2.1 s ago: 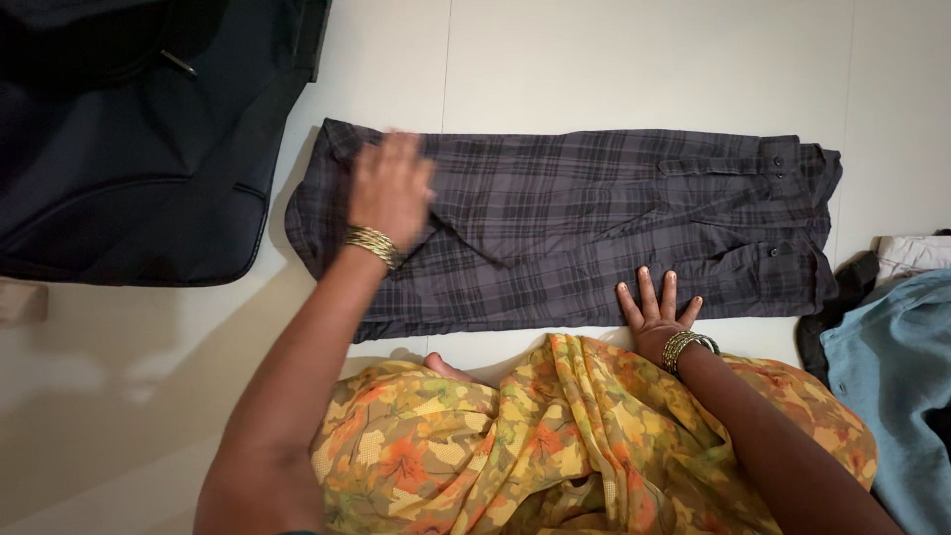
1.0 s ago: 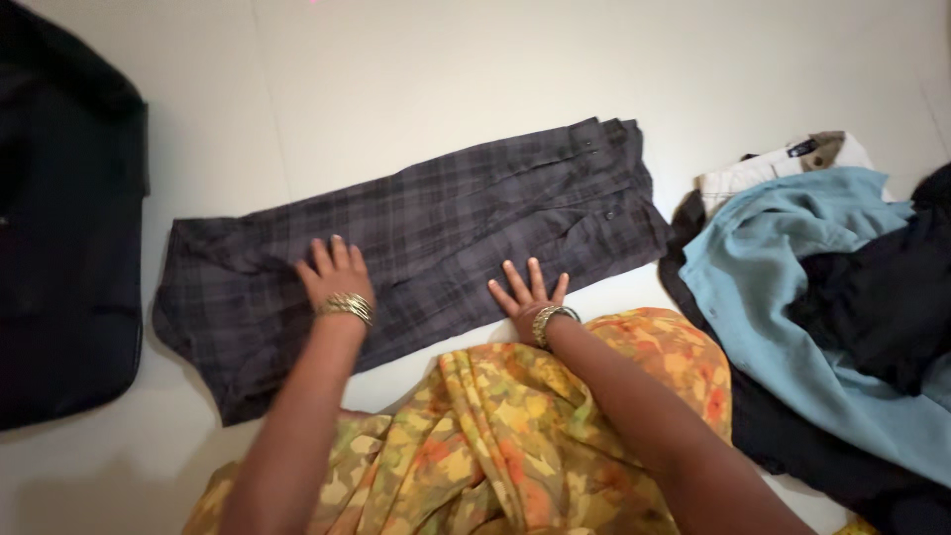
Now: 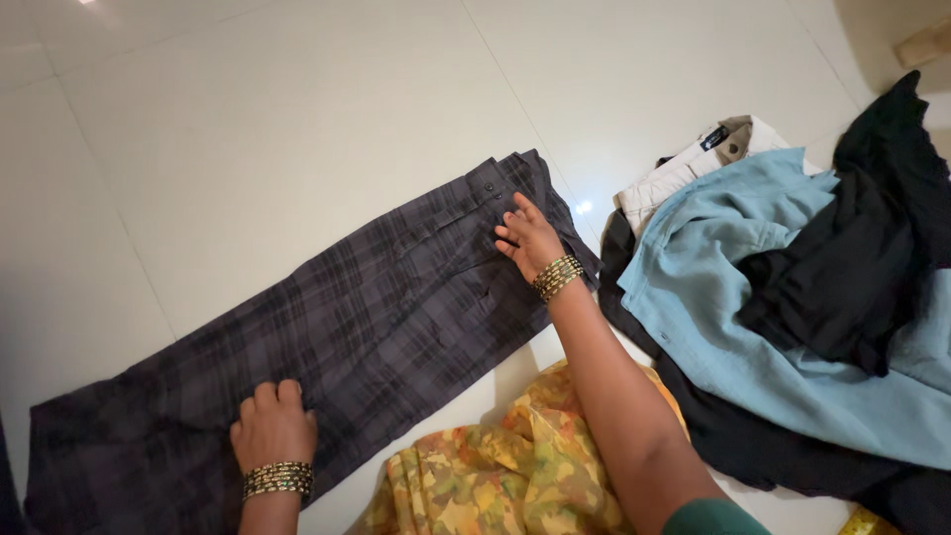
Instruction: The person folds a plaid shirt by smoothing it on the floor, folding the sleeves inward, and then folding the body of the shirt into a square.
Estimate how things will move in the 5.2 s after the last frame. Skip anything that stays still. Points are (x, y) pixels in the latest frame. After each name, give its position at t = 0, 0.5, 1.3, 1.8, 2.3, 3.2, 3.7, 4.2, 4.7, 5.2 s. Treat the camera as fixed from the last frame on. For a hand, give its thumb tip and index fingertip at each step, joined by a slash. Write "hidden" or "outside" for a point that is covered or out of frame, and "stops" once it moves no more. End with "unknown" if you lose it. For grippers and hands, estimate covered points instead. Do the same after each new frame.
dark grey plaid shirt: (334, 349) (326, 347) (321, 352) (310, 358) (317, 368) (245, 413) (258, 412) (243, 419) stops
left hand: (312, 413)/(293, 391) (270, 412)/(274, 404) (312, 395)/(291, 371) (349, 408)/(300, 364) (350, 412)/(304, 362) (301, 373)/(348, 372) (346, 387)/(321, 369) (324, 390)/(315, 393) (380, 450)/(347, 455) (379, 456)/(362, 450)
right hand: (508, 215)/(515, 196) (532, 216)/(526, 217) (551, 212)/(572, 206) (524, 219)/(564, 224) (531, 230)/(540, 221) (311, 402)/(314, 345) (465, 322)/(472, 291) (447, 360)/(476, 346) (403, 323)/(413, 311) (367, 356)/(359, 354)

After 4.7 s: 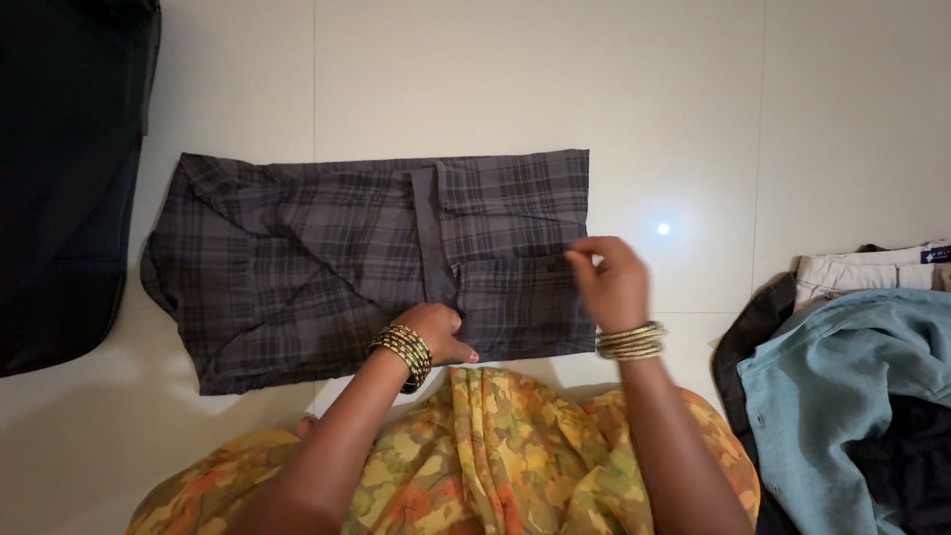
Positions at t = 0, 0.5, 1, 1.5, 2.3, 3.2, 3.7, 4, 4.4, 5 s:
dark grey plaid shirt: (371, 267) (370, 266) (372, 264) (368, 260) (362, 254) (366, 252) (385, 251) (387, 245) (395, 250) (388, 244)
left hand: (472, 361)/(438, 349) (469, 366)/(452, 352) (454, 304)/(452, 303) (468, 277)/(453, 293) (475, 287)/(441, 320) (463, 282)/(460, 296) (468, 279)/(447, 280) (528, 271)/(539, 263) (535, 281)/(554, 249) (582, 281)/(583, 280)
right hand: (560, 262)/(572, 256) (514, 276)/(509, 269) (530, 311)/(522, 305) (524, 314)/(516, 308) (591, 249)/(593, 226) (574, 336)/(605, 352) (618, 336)/(627, 342) (560, 316)/(558, 314) (540, 309)/(540, 310) (575, 314)/(581, 313)

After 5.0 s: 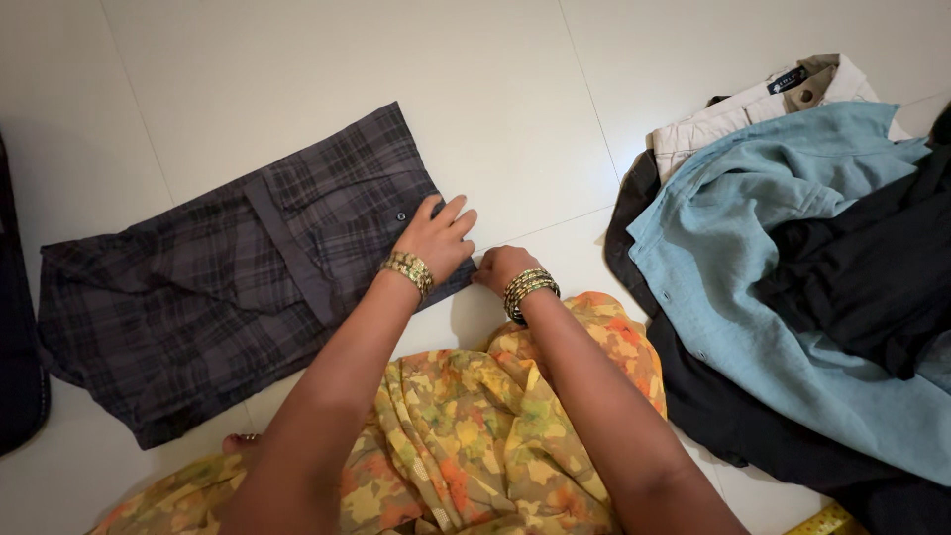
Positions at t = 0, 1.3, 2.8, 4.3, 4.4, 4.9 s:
dark grey plaid shirt: (253, 275) (267, 288) (244, 283) (258, 270) (258, 272) (251, 276)
left hand: (460, 245)/(464, 245) (313, 268)/(298, 255) (377, 187)/(365, 161) (436, 191)/(419, 178) (435, 187)/(413, 178) (374, 89)/(354, 99)
right hand: (476, 278)/(485, 275) (411, 240)/(408, 225) (356, 291)/(349, 253) (388, 260)/(399, 257) (403, 230)/(429, 220) (397, 214)/(422, 228)

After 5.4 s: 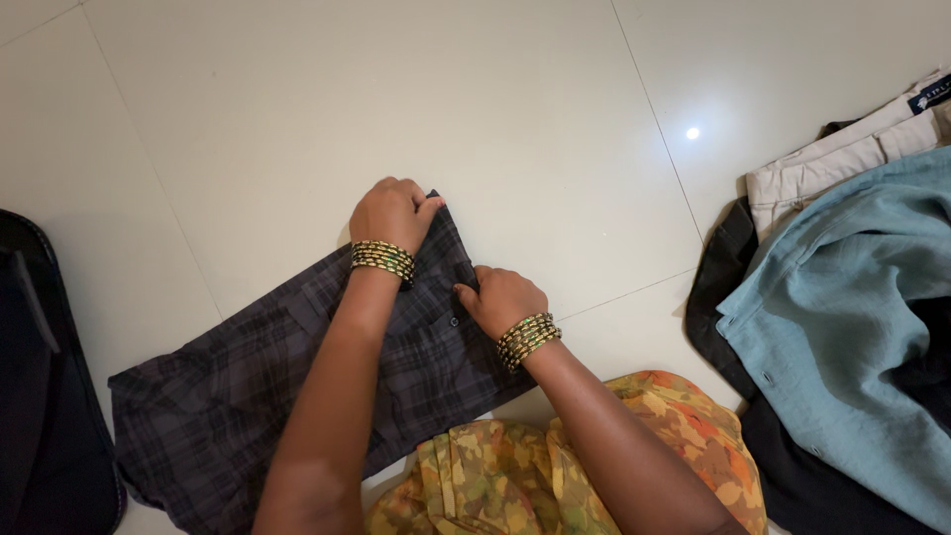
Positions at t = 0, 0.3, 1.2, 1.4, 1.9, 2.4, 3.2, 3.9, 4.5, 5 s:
dark grey plaid shirt: (324, 374) (326, 374) (322, 368) (323, 370) (326, 373) (326, 366) (347, 367) (339, 377) (350, 352) (342, 349)
left hand: (441, 202)/(417, 212) (439, 198)/(424, 206) (503, 259)/(494, 260) (497, 258)/(472, 257) (436, 200)/(431, 188) (376, 261)/(334, 224) (438, 360)/(398, 316) (347, 415)/(291, 390) (245, 409)/(210, 365) (248, 428)/(218, 390)
right hand: (456, 287)/(483, 294) (457, 288)/(484, 296) (469, 281)/(489, 285) (475, 281)/(492, 293) (471, 267)/(494, 282) (478, 261)/(501, 275) (441, 341)/(441, 299) (459, 331)/(465, 283) (279, 372)/(261, 325) (251, 365)/(226, 329)

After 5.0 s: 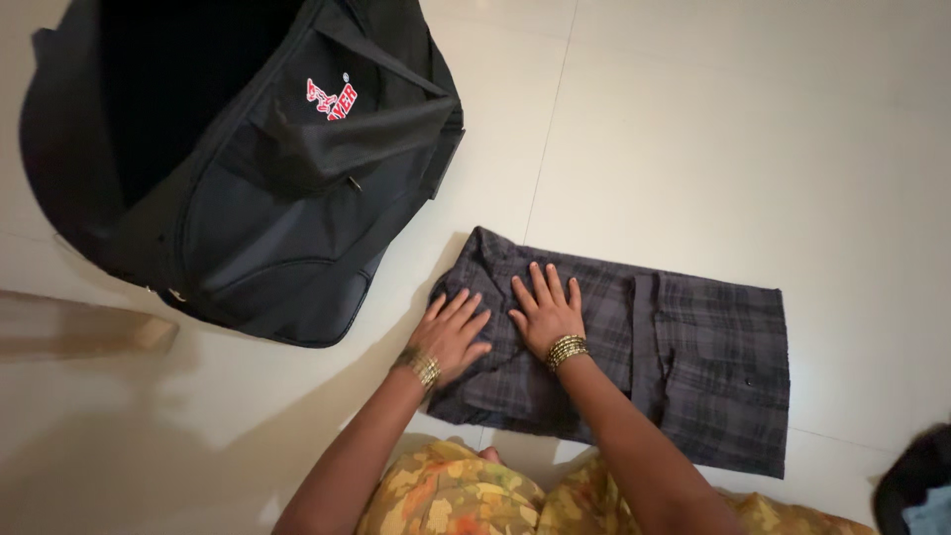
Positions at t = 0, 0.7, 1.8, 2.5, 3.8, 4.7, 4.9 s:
dark grey plaid shirt: (609, 349) (616, 382) (617, 351) (606, 357) (620, 362) (627, 373) (626, 367)
left hand: (485, 351)/(484, 309) (480, 473)/(478, 431) (490, 443)/(476, 389) (453, 404)/(454, 391) (490, 362)/(489, 346) (484, 375)/(478, 368) (487, 373)/(481, 368)
right hand: (511, 312)/(515, 277) (510, 361)/(522, 322) (549, 272)/(568, 247) (703, 383)/(699, 361) (627, 474)/(635, 467) (585, 448)/(587, 438) (591, 438)/(593, 430)

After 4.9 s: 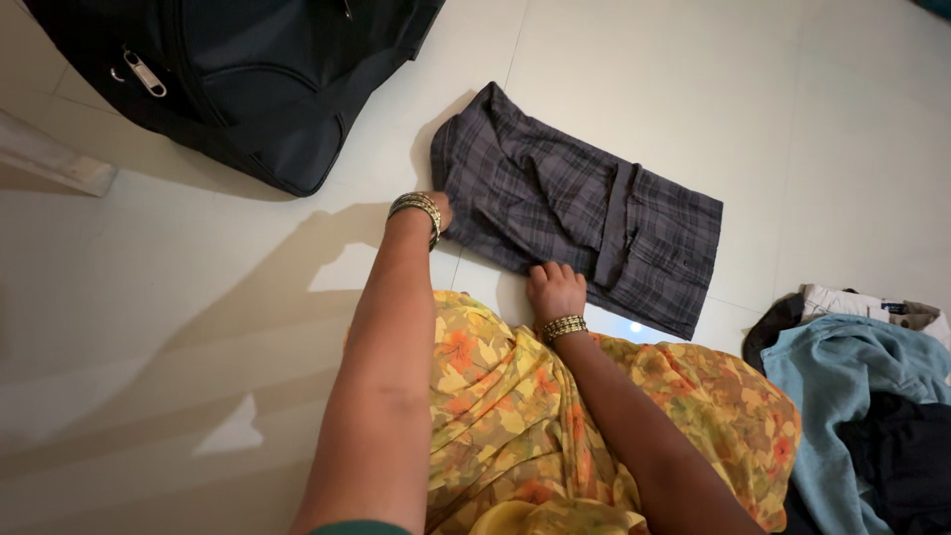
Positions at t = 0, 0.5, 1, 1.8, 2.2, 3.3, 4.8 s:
left hand: (444, 219)/(437, 218) (462, 197)/(447, 205) (447, 245)/(419, 200) (469, 206)/(465, 206) (543, 325)/(534, 292) (478, 280)/(469, 236) (541, 270)/(534, 259)
right hand: (533, 279)/(536, 272) (532, 282)/(533, 277) (528, 281)/(529, 275) (558, 304)/(557, 298) (555, 314)/(553, 289) (545, 326)/(548, 290) (572, 316)/(574, 294)

